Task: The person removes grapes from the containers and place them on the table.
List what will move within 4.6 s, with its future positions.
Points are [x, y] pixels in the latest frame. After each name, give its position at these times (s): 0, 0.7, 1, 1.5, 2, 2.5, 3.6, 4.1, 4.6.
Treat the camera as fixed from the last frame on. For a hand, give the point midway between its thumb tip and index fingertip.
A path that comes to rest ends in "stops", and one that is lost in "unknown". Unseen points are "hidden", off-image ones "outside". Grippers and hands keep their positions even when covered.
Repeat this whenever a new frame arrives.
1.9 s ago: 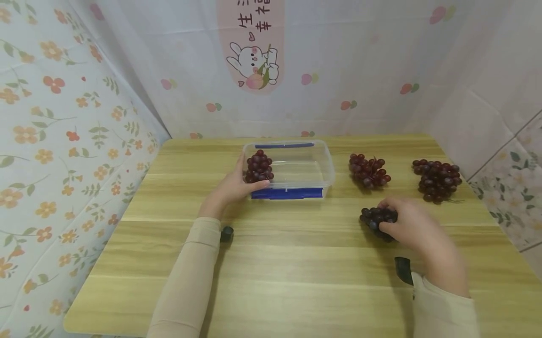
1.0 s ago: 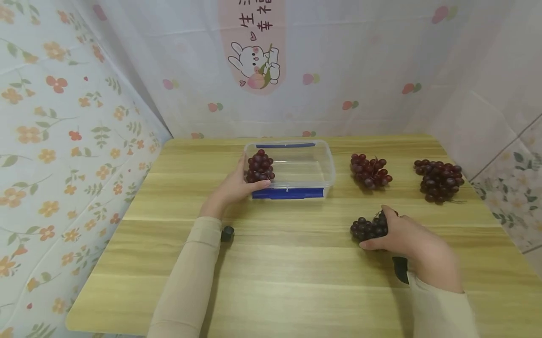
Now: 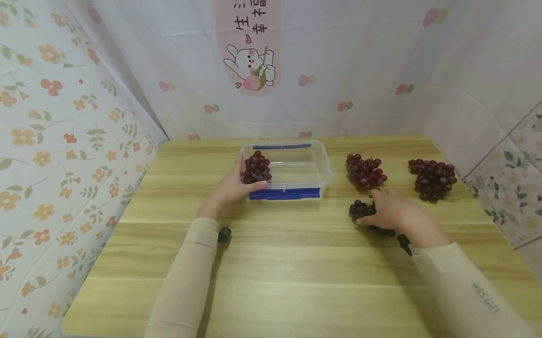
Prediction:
bunch of red grapes: [257, 169] [257, 169] [257, 169] [257, 169] [257, 169] [255, 171] [270, 171] [273, 173] [278, 174]
right hand: [369, 209] [353, 203] [346, 197] [311, 176] [280, 170] [260, 173] [274, 179] [279, 179] [283, 178]

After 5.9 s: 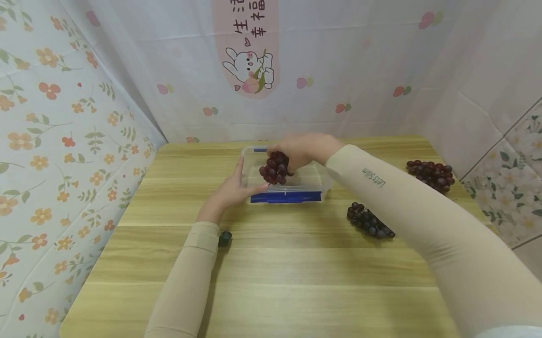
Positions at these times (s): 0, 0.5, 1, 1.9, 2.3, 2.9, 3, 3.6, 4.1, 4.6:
bunch of red grapes: [275, 169] [276, 168] [277, 167] [285, 168] [295, 168] [305, 167] [308, 167] [337, 170] [371, 177] [417, 193]
right hand: [284, 167] [287, 165] [286, 165] [292, 166] [302, 164] [314, 163] [316, 164] [343, 166] [378, 177] [429, 191]

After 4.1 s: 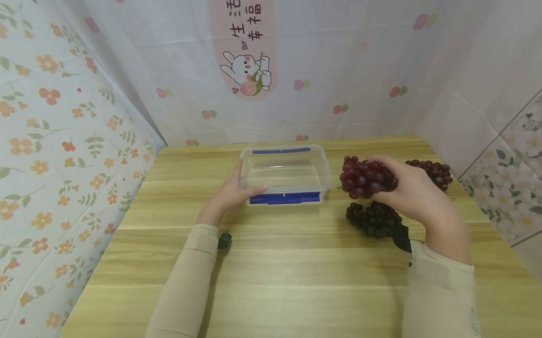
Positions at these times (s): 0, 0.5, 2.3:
bunch of red grapes: [368, 177] [414, 192] [435, 221]
right hand: [375, 177] [426, 190] [444, 207]

